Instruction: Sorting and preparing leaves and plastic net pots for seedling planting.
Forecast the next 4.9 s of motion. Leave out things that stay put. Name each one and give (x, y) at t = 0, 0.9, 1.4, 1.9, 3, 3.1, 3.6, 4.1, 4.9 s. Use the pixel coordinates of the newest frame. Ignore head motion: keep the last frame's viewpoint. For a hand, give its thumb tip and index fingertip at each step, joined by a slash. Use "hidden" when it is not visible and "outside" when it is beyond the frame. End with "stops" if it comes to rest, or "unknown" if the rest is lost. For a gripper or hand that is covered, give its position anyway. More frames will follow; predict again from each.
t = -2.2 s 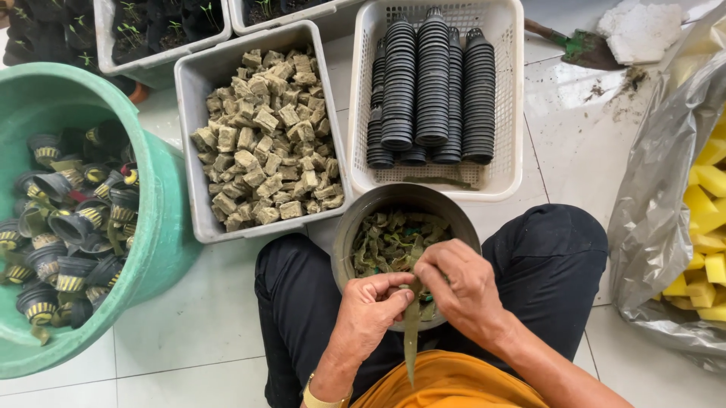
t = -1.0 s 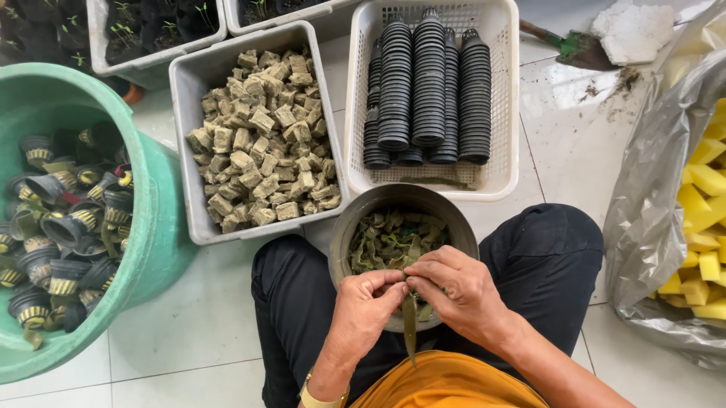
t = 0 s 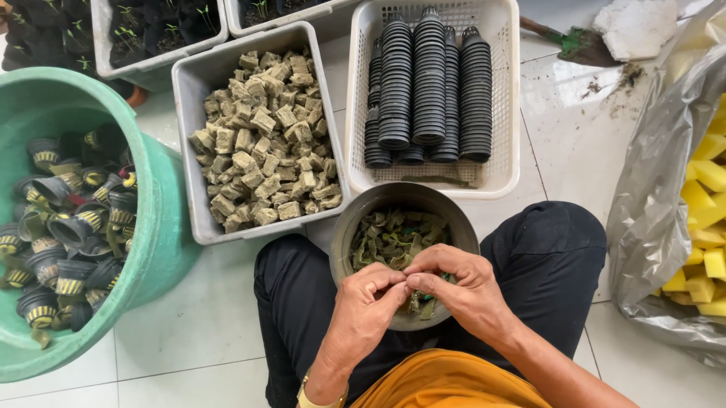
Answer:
olive green leaf-like strip: (413, 299) (398, 273) (428, 300) (409, 292) (420, 295) (420, 307) (414, 304) (405, 301) (417, 291)
left hand: (407, 284)/(410, 280) (367, 250)/(369, 247) (397, 271)/(406, 255) (400, 273)/(401, 262) (416, 285)/(418, 280) (417, 291)/(418, 285) (411, 284)/(413, 275) (404, 281)/(404, 272) (395, 278)/(411, 262)
right hand: (413, 280)/(411, 275) (415, 285)/(414, 282) (425, 283)/(418, 288) (431, 278)/(423, 269) (427, 268)/(422, 270) (427, 263)/(422, 265) (419, 274)/(419, 266) (412, 269)/(413, 263) (420, 280)/(411, 287)

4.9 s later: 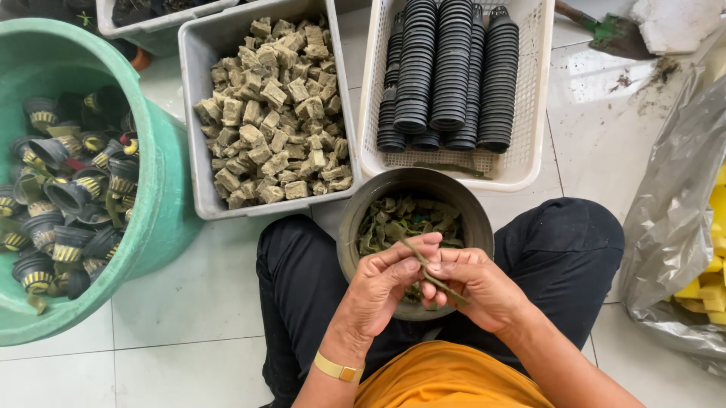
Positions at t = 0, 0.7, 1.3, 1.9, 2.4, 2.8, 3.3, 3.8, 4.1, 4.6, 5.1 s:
olive green leaf-like strip: (431, 274) (435, 240) (409, 257) (410, 264) (409, 255) (422, 268) (440, 274) (449, 251) (481, 221) (472, 156) (471, 158)
left hand: (411, 260)/(428, 244) (407, 253)/(411, 249) (406, 258)/(406, 251) (406, 264)/(407, 254) (403, 257)/(404, 255) (413, 268)/(414, 261) (430, 275)/(430, 265) (438, 274)/(442, 272) (426, 287)/(428, 286) (405, 285)/(400, 262) (401, 286)/(406, 273)
right hand: (434, 264)/(424, 270) (446, 240)/(440, 241) (437, 244)/(440, 239) (439, 239)/(445, 237) (425, 259)/(427, 256) (430, 249)/(433, 247) (433, 253)/(429, 248) (461, 224)/(462, 214) (517, 192)/(519, 185) (504, 152)/(515, 136) (436, 259)/(424, 248)

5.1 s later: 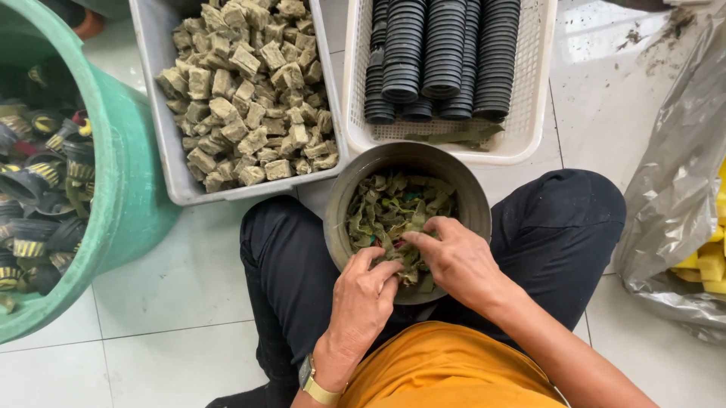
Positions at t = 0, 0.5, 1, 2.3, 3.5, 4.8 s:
olive green leaf-like strip: hidden hidden (404, 236) (412, 250) (410, 254) (403, 246)
left hand: (392, 277)/(397, 263) (380, 275)/(388, 253) (389, 273)/(391, 257) (396, 244)/(411, 234) (401, 255)/(406, 260) (390, 250)/(386, 233)
right hand: (428, 247)/(416, 236) (422, 239)/(406, 226) (440, 227)/(436, 222) (434, 250)/(431, 235) (431, 237)/(435, 237) (437, 243)/(437, 240)

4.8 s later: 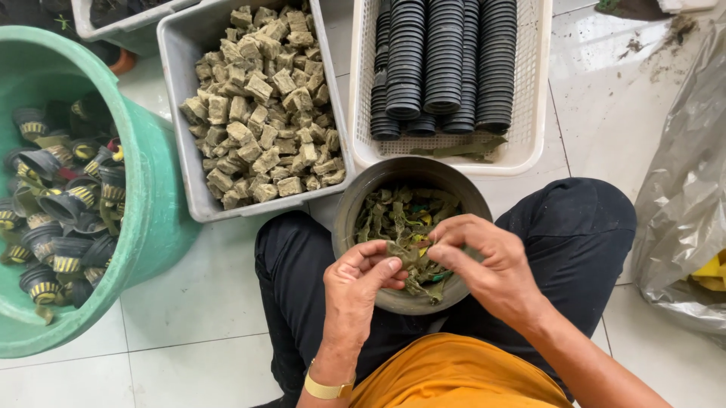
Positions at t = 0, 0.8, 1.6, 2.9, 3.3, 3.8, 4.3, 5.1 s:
olive green leaf-like strip: (406, 256) (408, 271) (417, 270) (397, 254) (397, 253) (401, 257) (410, 257) (403, 261)
left hand: (395, 260)/(391, 243) (404, 280)/(400, 253) (422, 282)/(423, 283) (387, 258)/(392, 255) (387, 258)/(391, 254) (405, 266)/(407, 259) (407, 266)/(411, 258) (393, 258)/(398, 254)
right hand: (438, 253)/(439, 250) (441, 231)/(447, 233) (422, 253)/(418, 251) (420, 264)/(422, 258) (410, 274)/(413, 260) (429, 263)/(428, 263) (422, 266)/(420, 250) (414, 275)/(413, 260)

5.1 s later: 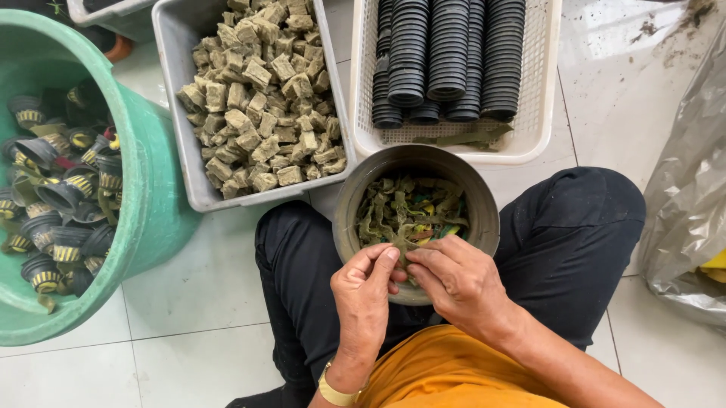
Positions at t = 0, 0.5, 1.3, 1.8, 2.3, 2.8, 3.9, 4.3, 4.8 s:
olive green leaf-like strip: (403, 254) (393, 246) (392, 240) (375, 242) (379, 239) (382, 240) (388, 238) (389, 242) (395, 242)
left hand: (392, 250)/(398, 246) (396, 252)/(401, 255) (395, 254)/(396, 252) (372, 253)/(373, 251) (376, 252)/(375, 248) (383, 252)/(385, 250) (393, 251)/(394, 248) (394, 255)/(393, 253) (401, 254)/(400, 250)
right hand: (413, 268)/(413, 253) (414, 272)/(406, 255) (417, 262)/(417, 251) (428, 250)/(429, 240) (421, 257)/(422, 245) (425, 262)/(430, 258) (421, 263)/(421, 252) (433, 249)/(435, 250) (427, 263)/(429, 253)

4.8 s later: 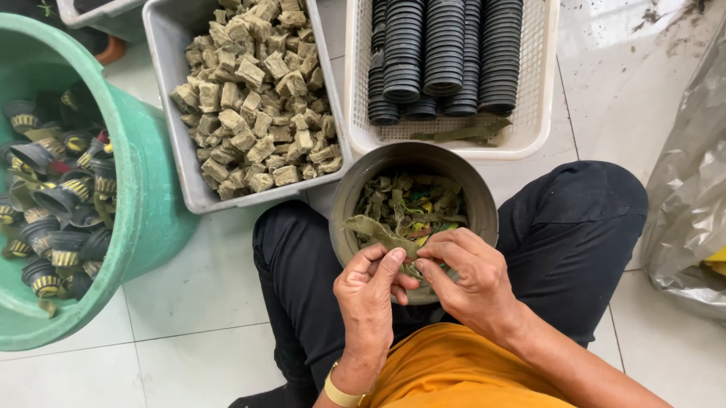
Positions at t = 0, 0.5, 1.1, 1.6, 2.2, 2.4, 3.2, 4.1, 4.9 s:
olive green leaf-like strip: (391, 240) (393, 245) (391, 244) (369, 243) (394, 244) (387, 245) (401, 253) (422, 285) (415, 285)
left hand: (397, 252)/(397, 248) (405, 260)/(399, 254) (401, 264)/(398, 260) (380, 255)/(376, 248) (396, 253)/(403, 251) (385, 249)/(394, 247) (403, 260)/(404, 248) (418, 280)/(421, 262) (411, 288)/(411, 258)
right hand: (423, 261)/(426, 251) (430, 253)/(435, 256) (441, 238)/(437, 244) (443, 246)/(436, 251) (423, 277)/(408, 255) (428, 266)/(426, 254) (435, 243)/(441, 237) (423, 257)/(424, 249) (440, 232)/(444, 233)

